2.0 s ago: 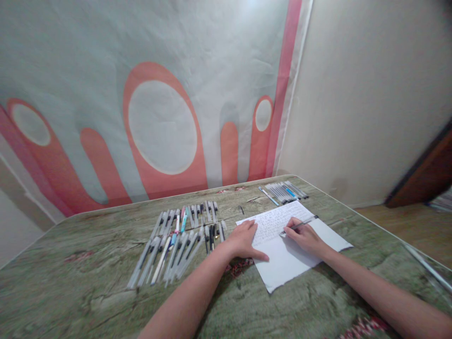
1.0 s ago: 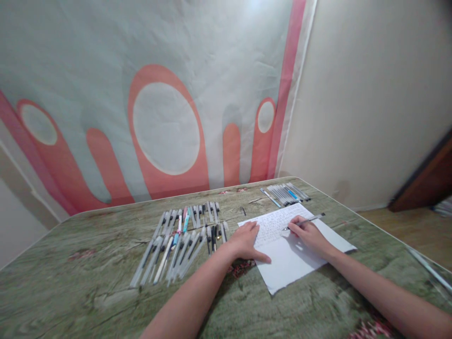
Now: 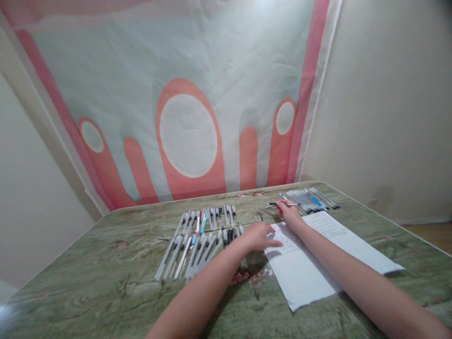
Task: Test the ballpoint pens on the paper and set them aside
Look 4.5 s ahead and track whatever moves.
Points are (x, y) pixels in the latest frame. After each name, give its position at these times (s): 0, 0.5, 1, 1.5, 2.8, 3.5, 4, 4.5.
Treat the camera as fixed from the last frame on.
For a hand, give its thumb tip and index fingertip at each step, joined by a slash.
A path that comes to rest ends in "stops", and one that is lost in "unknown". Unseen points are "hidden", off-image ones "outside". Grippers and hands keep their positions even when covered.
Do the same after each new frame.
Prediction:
ballpoint pen with black grip: (282, 204) (284, 204) (263, 222) (259, 226) (262, 226) (250, 216) (255, 210) (268, 206)
black pen cap: (261, 216) (252, 214) (243, 212) (242, 212) (249, 211) (241, 204) (248, 200) (261, 198)
right hand: (278, 202)/(278, 203) (277, 202)/(276, 203) (262, 226)/(255, 217) (262, 230)/(251, 223) (261, 230)/(256, 228) (264, 216)/(259, 214) (264, 216)/(264, 218) unknown

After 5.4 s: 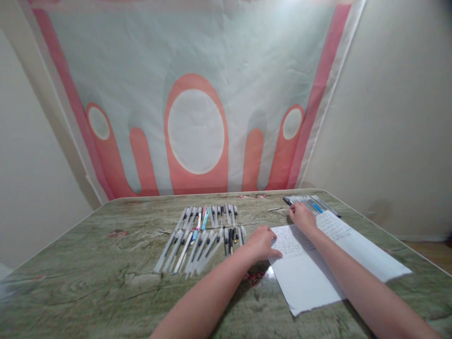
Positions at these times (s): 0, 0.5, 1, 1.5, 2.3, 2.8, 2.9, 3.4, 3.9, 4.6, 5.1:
clear ballpoint pen with black end: (244, 235) (244, 235) (244, 235) (246, 254) (243, 229) (230, 210) (230, 211) (215, 208) (210, 211) (216, 210) (218, 209)
translucent pen cap: hidden hidden hidden hidden (248, 219) hidden hidden hidden hidden (258, 220) (258, 220)
left hand: (283, 259)/(278, 244) (275, 249)/(276, 242) (243, 244)/(240, 239) (246, 247)/(243, 236) (245, 233)/(244, 234) (234, 212)/(233, 212) (235, 213)/(234, 212) (217, 207)/(218, 207) (207, 209)/(208, 209) (215, 209)/(216, 211) (215, 209)/(218, 211)
right hand: (290, 209)/(292, 210) (259, 211)/(259, 213) (248, 224)/(247, 222) (250, 226)/(245, 224) (256, 218)/(253, 217) (250, 214)/(249, 218) (246, 219)/(244, 221) (249, 215)/(246, 216) (252, 213)/(249, 213) (255, 204)/(255, 205) (255, 204)/(257, 205)

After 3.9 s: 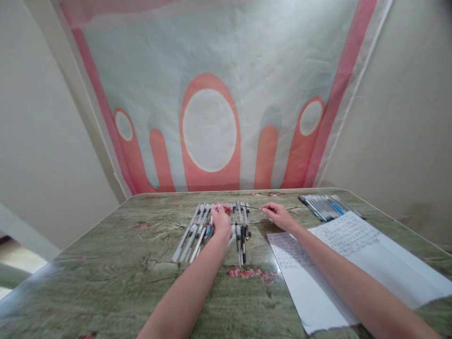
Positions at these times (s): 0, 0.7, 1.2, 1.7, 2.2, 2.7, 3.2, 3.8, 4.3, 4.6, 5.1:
clear ballpoint pen with black end: (223, 206) (229, 206) (231, 205) (234, 205) (234, 205) (234, 207) (237, 209) stops
left hand: (220, 205)/(221, 205) (227, 205)/(229, 207) (228, 205)/(230, 207) (234, 204)/(234, 206) (233, 205)/(233, 206) (234, 205)/(234, 207) (238, 206)/(237, 209) (238, 207)/(237, 208) stops
right hand: (265, 210)/(261, 210) (268, 201)/(268, 202) (268, 201)/(270, 202) (260, 208)/(258, 205) (250, 233)/(251, 232) (254, 220)/(255, 219) (255, 214)/(254, 211) (256, 213)/(254, 211) (257, 213)/(254, 210) (258, 211)/(257, 216) (258, 211)/(258, 218)

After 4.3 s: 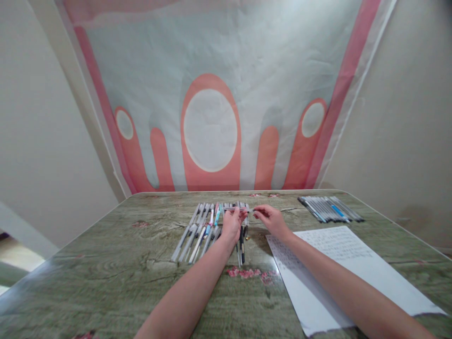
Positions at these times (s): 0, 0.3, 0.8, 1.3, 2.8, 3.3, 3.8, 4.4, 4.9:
clear ballpoint pen with black end: (239, 209) (240, 209) (241, 209) (241, 209) (243, 210) (241, 210) (261, 213) (348, 245) (354, 255)
white paper sheet with handwriting: (347, 273) (347, 273) (347, 273) (347, 273) (347, 273) (347, 273) (347, 273) (340, 276) (338, 275)
left hand: (239, 207)/(238, 209) (240, 207)/(239, 208) (241, 208)/(239, 209) (240, 208)/(239, 209) (243, 208)/(241, 209) (241, 209)/(240, 209) (258, 211)/(260, 212) (306, 287)/(297, 249) (305, 285)/(292, 247)
right hand: (257, 213)/(254, 211) (258, 211)/(257, 217) (258, 211)/(258, 219) (258, 212)/(257, 217) (259, 212)/(260, 222) (257, 212)/(259, 220) (264, 219)/(260, 209) (326, 242)/(325, 243) (333, 254)/(337, 260)

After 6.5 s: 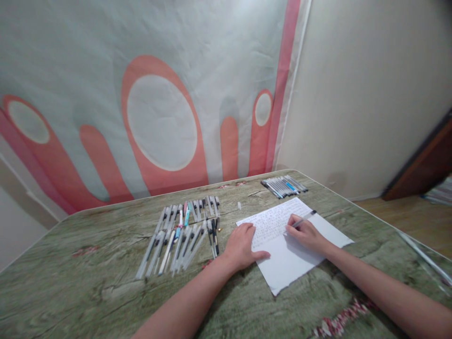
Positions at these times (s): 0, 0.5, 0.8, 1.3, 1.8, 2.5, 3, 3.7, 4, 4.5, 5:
clear ballpoint pen with black end: (301, 221) (293, 216) (260, 209) (258, 207) (259, 210) (253, 221) (251, 223) (250, 224) (250, 224) (250, 225) (257, 205)
left hand: (270, 258)/(258, 230) (271, 259)/(259, 231) (270, 259)/(259, 233) (229, 225)/(230, 221) (232, 222)/(230, 224) (229, 210)/(227, 210) (227, 211)/(227, 208) (228, 212)/(229, 209) (228, 213)/(229, 209) (228, 212)/(228, 209) (242, 206)/(242, 203)
right hand: (289, 227)/(291, 231) (280, 219)/(280, 221) (252, 206)/(250, 208) (249, 207)/(248, 210) (247, 210)/(246, 212) (244, 219)/(242, 217) (244, 225)/(239, 219) (243, 226)/(238, 221) (242, 226)/(238, 221) (242, 224)/(238, 219) (254, 204)/(250, 197)

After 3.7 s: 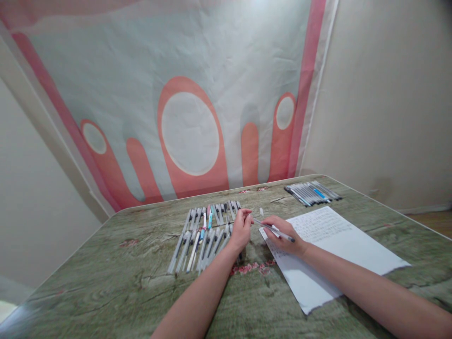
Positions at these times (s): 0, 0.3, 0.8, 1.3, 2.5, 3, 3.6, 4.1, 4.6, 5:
clear ballpoint pen with black end: (275, 230) (276, 231) (275, 231) (285, 211) (266, 222) (268, 224) (265, 222) (278, 202) (285, 195) (283, 198)
translucent pen cap: (261, 211) (261, 211) (261, 211) hidden (250, 208) (252, 210) (253, 208) hidden hidden hidden
left hand: (252, 216)/(252, 213) (252, 217)/(252, 213) (251, 216)/(252, 213) (265, 210)/(265, 208) (249, 204)/(248, 205) (252, 207)/(252, 208) (253, 208)/(252, 206) (287, 246)/(280, 230) (287, 248)/(279, 233) (287, 248)/(280, 234)
right hand: (268, 231)/(262, 225) (267, 231)/(262, 226) (267, 229)/(262, 224) (279, 209)/(275, 202) (269, 228)/(263, 223) (269, 229)/(262, 225) (268, 227)/(261, 226) (281, 205)/(276, 201) (290, 200)/(288, 200) (275, 201)/(273, 199)

